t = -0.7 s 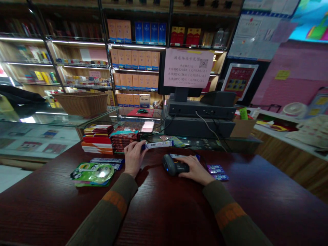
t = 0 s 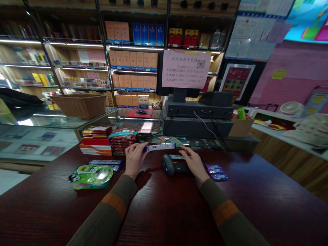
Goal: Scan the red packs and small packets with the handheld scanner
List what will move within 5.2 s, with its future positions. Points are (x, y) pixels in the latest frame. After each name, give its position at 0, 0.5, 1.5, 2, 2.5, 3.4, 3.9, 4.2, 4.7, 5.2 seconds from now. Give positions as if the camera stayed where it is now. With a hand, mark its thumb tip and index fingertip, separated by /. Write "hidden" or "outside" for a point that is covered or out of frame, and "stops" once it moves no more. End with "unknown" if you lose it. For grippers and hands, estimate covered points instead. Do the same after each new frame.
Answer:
long blue and white candy packet: (161, 147) (162, 148) (161, 155) (154, 152) (154, 149) (120, 154) (108, 159) (106, 162) stops
left hand: (148, 151)/(147, 143) (148, 152)/(149, 147) (137, 146)/(140, 145) (149, 166)/(151, 155) (152, 164)/(152, 155) (110, 157)/(114, 150) (94, 161)/(100, 155) (90, 164)/(97, 161) stops
right hand: (182, 151)/(180, 147) (177, 147)/(176, 147) (169, 143)/(168, 144) (163, 140)/(162, 141) (162, 140)/(161, 141) (139, 150)/(137, 149) (124, 160)/(122, 155) (121, 163)/(119, 159) (122, 165)/(119, 163) (123, 168)/(119, 164)

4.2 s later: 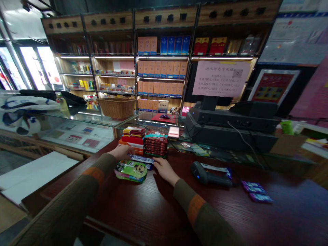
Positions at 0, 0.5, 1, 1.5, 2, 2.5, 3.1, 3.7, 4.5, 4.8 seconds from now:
long blue and white candy packet: (215, 169) (215, 169) (215, 169) (215, 169) (215, 169) (215, 169) (215, 169) (215, 169) (214, 166) (213, 162)
left hand: (128, 159)/(133, 157) (128, 160)/(133, 158) (128, 159)/(134, 158) (135, 157)/(140, 156) (152, 157)/(157, 157) (171, 156)/(172, 155) (185, 159)/(185, 159) (194, 162)/(200, 159) (199, 164)/(200, 161) (198, 163)/(199, 159)
right hand: (154, 162)/(151, 158) (154, 164)/(151, 161) (155, 167)/(151, 163) (159, 166)/(154, 162) (171, 162)/(165, 157) (196, 160)/(189, 154) (223, 163)/(216, 157) (233, 166)/(227, 161) (231, 171)/(224, 165) (229, 167)/(223, 162)

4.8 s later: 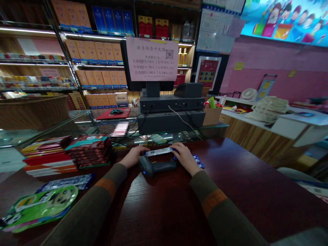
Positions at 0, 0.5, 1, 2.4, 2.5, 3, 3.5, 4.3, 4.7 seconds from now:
black handheld barcode scanner: (155, 167) (155, 167) (155, 167) (149, 168) (149, 168) (149, 169) (143, 172) (143, 172) (146, 173)
long blue and white candy packet: (159, 152) (150, 146) (136, 147) (130, 153) stops
left hand: (147, 156)/(150, 151) (139, 151)/(141, 145) (125, 156)/(126, 144) (118, 162)/(118, 155) stops
right hand: (173, 151)/(169, 147) (166, 147)/(162, 145) (155, 146)/(152, 141) (153, 167)/(151, 156) (154, 173)/(152, 157) (157, 174)/(152, 162) (151, 176)/(146, 166) (151, 178)/(146, 165) (153, 178)/(148, 165)

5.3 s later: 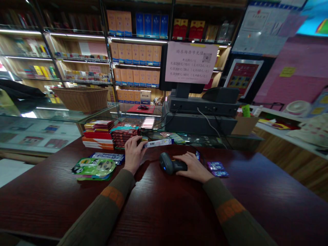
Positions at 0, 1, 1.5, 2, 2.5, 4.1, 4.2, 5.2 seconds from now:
long blue and white candy packet: (158, 143) (161, 143) (163, 146) (161, 146) (144, 143) (103, 156) (104, 156) (108, 157)
left hand: (146, 147)/(147, 142) (148, 147)/(149, 142) (149, 149)/(151, 142) (147, 146)/(147, 144) (130, 142)/(130, 140) (93, 154)/(96, 152) (93, 154)/(96, 152) unknown
right hand: (176, 173)/(173, 159) (180, 149)/(177, 143) (179, 148)/(175, 146) (179, 146)/(175, 146) (162, 143)/(159, 138) (121, 158)/(122, 154) (121, 159)/(122, 154) (133, 155)/(127, 152)

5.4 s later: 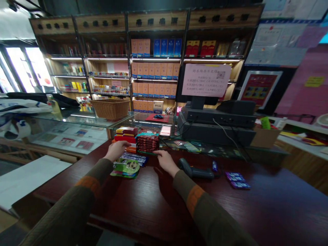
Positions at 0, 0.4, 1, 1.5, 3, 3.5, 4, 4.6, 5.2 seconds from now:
left hand: (126, 146)/(130, 147) (141, 146)/(147, 147) (167, 148)/(170, 150) (178, 149)/(180, 151) (142, 137)/(138, 140) (143, 137)/(139, 141) (143, 137)/(139, 142) (143, 137)/(139, 142) (147, 155)/(145, 153)
right hand: (159, 156)/(153, 152) (171, 153)/(164, 150) (198, 155)/(191, 151) (215, 158)/(208, 154) (164, 146)/(164, 137) (154, 147)/(154, 135) (153, 146)/(153, 134) (154, 146)/(154, 135) (156, 148)/(157, 136)

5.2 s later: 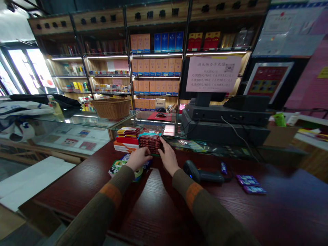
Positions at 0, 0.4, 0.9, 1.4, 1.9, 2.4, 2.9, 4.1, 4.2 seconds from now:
left hand: (150, 157)/(149, 155) (150, 163)/(151, 160) (146, 161)/(146, 160) (141, 159)/(143, 158) (144, 160)/(144, 156) (145, 158)/(147, 157) (160, 155)/(162, 155) (217, 164)/(215, 163) (223, 167)/(218, 164)
right hand: (160, 150)/(160, 137) (161, 152)/(155, 149) (151, 166)/(147, 163) (146, 167)/(142, 165) (149, 167)/(145, 162) (157, 163)/(152, 157) (175, 156)/(167, 152) (231, 166)/(222, 162) (231, 166)/(222, 163)

